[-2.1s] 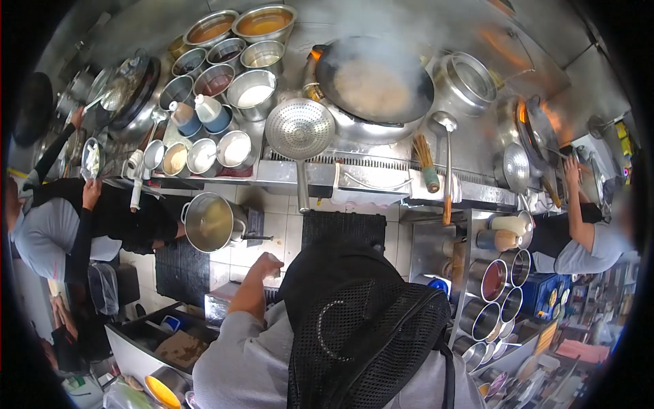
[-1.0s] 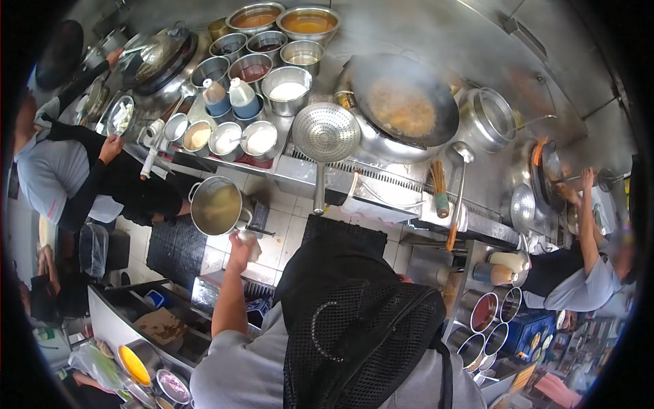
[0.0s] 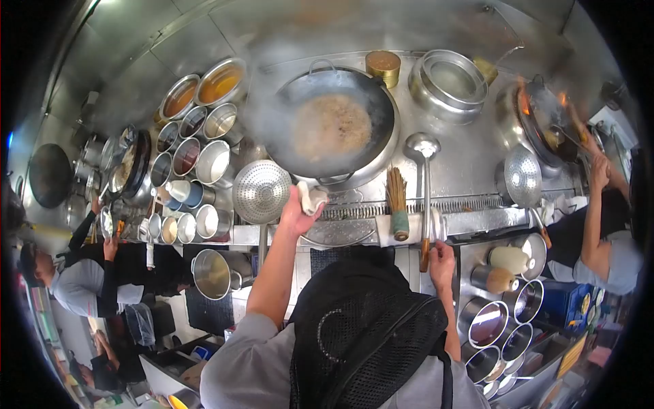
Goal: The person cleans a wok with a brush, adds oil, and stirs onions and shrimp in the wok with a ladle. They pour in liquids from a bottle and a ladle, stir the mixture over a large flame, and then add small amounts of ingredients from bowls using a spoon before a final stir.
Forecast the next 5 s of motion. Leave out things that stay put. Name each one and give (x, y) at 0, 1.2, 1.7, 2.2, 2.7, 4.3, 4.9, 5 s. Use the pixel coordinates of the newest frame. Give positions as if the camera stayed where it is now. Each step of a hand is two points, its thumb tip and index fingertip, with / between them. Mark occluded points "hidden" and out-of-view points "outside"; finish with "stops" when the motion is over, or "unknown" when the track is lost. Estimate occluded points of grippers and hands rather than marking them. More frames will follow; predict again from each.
black wok: (327, 124) (330, 120) (329, 122) (325, 128) (316, 140) (316, 124) (329, 120) (327, 121)
long steel ladle with wooden grip: (426, 192) (425, 180) (440, 201) (411, 119) (345, 77) (324, 50) (479, 106) (473, 107)
white folded cloth: (311, 197) (329, 186) (327, 186) (307, 203) (295, 227) (296, 220) (319, 186) (318, 185)
left hand: (292, 181)/(312, 181) (332, 168)/(334, 168) (330, 174)/(329, 172) (312, 193)/(311, 189) (299, 219)/(302, 213) (298, 212)/(301, 207) (322, 176)/(322, 174) (320, 172)/(322, 172)
right hand: (435, 247)/(437, 240) (420, 244)/(432, 221) (428, 257)/(441, 244) (409, 181)/(420, 155) (361, 103)/(359, 82) (354, 79)/(338, 50) (477, 131)/(484, 122) (473, 122)/(476, 119)

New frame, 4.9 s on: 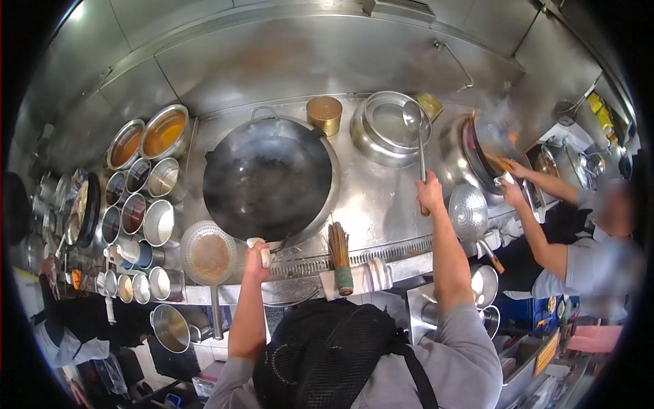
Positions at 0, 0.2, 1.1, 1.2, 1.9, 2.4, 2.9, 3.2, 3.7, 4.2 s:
long steel ladle with wooden grip: (421, 151) (416, 149) (354, 211) (350, 210) (405, 147) (397, 165) (272, 240) (231, 259) (235, 242) (391, 165)
white folded cloth: (261, 251) (259, 249) (261, 251) (256, 256) (240, 295) (239, 295) (239, 294) (238, 309) (238, 310) (234, 301)
left hand: (263, 241)/(263, 238) (261, 236)/(263, 235) (250, 235)/(256, 234) (243, 242)/(251, 239) (247, 297)/(238, 288) (246, 298)/(237, 287) (245, 297)/(231, 288) (241, 308)/(227, 298) (240, 309)/(230, 301) (237, 300)/(230, 296)
right hand: (418, 179)/(426, 168) (415, 167)/(419, 163) (394, 238)/(391, 231) (384, 241)/(382, 229) (407, 155)/(405, 159) (427, 176)/(429, 186) (335, 258)/(317, 252) (270, 293)/(268, 270) (290, 275)/(274, 254) (394, 204)/(402, 187)

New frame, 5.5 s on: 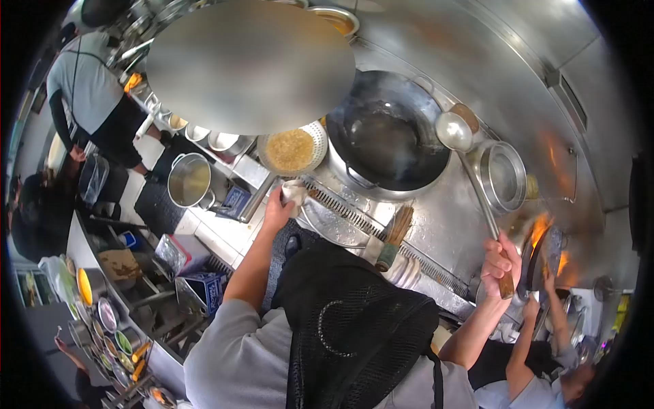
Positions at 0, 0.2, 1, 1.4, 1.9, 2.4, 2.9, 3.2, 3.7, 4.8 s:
long steel ladle with wooden grip: (476, 188) (412, 178) (330, 163) (423, 174) (467, 189) (456, 227) (412, 164) stops
bamboo wok brush: (394, 238) (394, 238) (394, 238) (394, 238) (394, 238) (394, 238) (426, 216) (407, 246) (378, 120) (410, 120)
white folded cloth: (294, 193) (293, 195) (293, 195) (293, 195) (293, 195) (303, 181) (342, 173) (355, 180) (351, 178) (346, 176)
left hand: (293, 200)/(281, 182) (293, 200)/(281, 183) (294, 199)/(282, 185) (294, 200)/(283, 184) (294, 199)/(284, 186) (304, 179)/(303, 167) (339, 160)/(351, 166) (363, 186)/(365, 176) (358, 175)/(359, 167) (352, 174)/(356, 169)
right hand: (507, 235)/(502, 230) (469, 223)/(459, 207) (381, 203)/(376, 188) (443, 224)/(436, 207) (434, 243)/(445, 225) (422, 273)/(435, 261) (408, 238)/(426, 232) (393, 270)/(418, 258) (386, 133)/(395, 130) (412, 137)/(422, 124)

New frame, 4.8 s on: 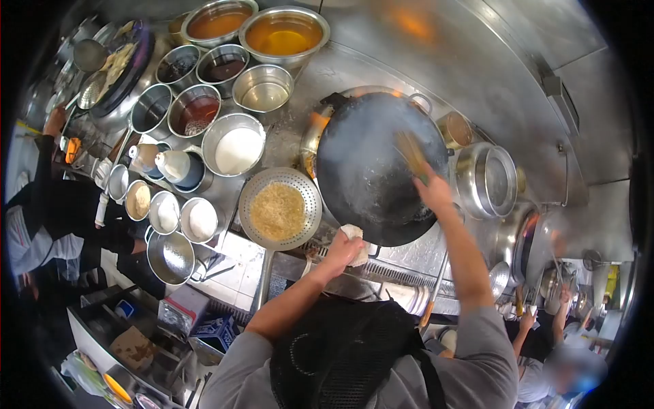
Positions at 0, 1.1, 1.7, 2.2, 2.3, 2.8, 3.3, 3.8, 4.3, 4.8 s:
black wok: (382, 169) (382, 168) (382, 167) (383, 168) (384, 169) (384, 171) (384, 169) (388, 170) (386, 172) (422, 184)
bamboo wok brush: (415, 162) (432, 184) (409, 237) (381, 223) (413, 215) (423, 212) (365, 198) (459, 258) (444, 274) (465, 240)
white folded cloth: (355, 243) (354, 241) (354, 239) (351, 236) (352, 237) (351, 237) (351, 238) (349, 236) (359, 260) (369, 268)
left hand: (362, 241)/(363, 231) (360, 239)/(362, 230) (362, 237)/(362, 226) (355, 234)/(357, 226) (357, 236)/(360, 230) (356, 236)/(357, 226) (359, 238)/(361, 229) (357, 233)/(359, 226) (368, 255)/(361, 245) (378, 271)/(361, 248)
right hand: (417, 180)/(426, 161) (431, 202)/(439, 179) (427, 253)/(423, 229) (397, 242)/(395, 219) (423, 227)/(422, 207) (427, 236)/(436, 211) (372, 222)/(374, 199) (442, 281)/(458, 267) (434, 300)/(448, 282) (472, 261)/(459, 239)

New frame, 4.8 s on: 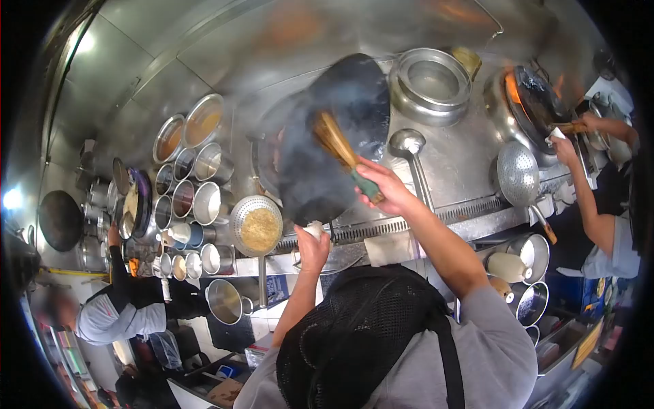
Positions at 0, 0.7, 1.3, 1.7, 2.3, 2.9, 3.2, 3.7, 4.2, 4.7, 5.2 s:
black wok: (333, 141) (306, 149) (302, 152) (297, 150) (305, 150) (301, 154) (311, 150) (298, 153) stops
long steel ladle with wooden grip: (420, 178) (420, 178) (420, 178) (420, 178) (420, 178) (420, 178) (420, 178) (420, 178) (420, 178) (421, 186) (435, 179)
bamboo wok brush: (347, 155) (387, 123) (415, 208) (409, 194) (382, 112) (275, 172) (297, 178) (299, 138) (402, 119) (396, 222) (396, 222)
white folded cloth: (314, 231) (298, 218) (300, 216) (307, 233) (299, 219) (307, 217) (311, 213) (303, 216) (282, 243) (282, 258) (281, 262)
left hand: (322, 230)/(297, 218) (303, 215)/(299, 207) (306, 208)/(308, 204) (312, 229)/(302, 218) (301, 216)/(293, 211) (305, 210)/(308, 208) (308, 206)/(311, 207) (303, 208)/(300, 209) (285, 238)/(280, 234) (286, 259)/(270, 253) (327, 211)/(318, 206)
right hand: (362, 166)/(358, 158) (401, 150)/(406, 124) (414, 245)/(430, 219) (412, 226)/(421, 204) (402, 132)/(392, 109) (283, 180)/(283, 158) (308, 183)/(309, 171) (302, 158)/(310, 144) (384, 148)/(401, 139) (420, 207)/(430, 189) (435, 204)/(442, 196)

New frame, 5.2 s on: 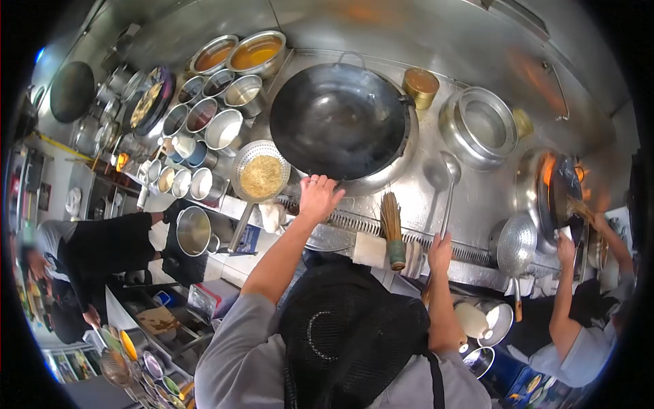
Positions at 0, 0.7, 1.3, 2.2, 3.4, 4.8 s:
long steel ladle with wooden grip: (448, 210) (402, 69) (227, 74) (225, 64) (342, 180) (315, 180)
left hand: (340, 189)/(334, 180) (287, 202)/(279, 186) (195, 224)/(198, 221) (194, 228)/(197, 226) (250, 270)/(249, 264) (150, 363)/(149, 364)
right hand: (437, 232)/(446, 228) (390, 115)/(423, 89) (226, 92)/(240, 80) (223, 78)/(226, 77) (349, 212)/(355, 204) (318, 213)/(328, 193)

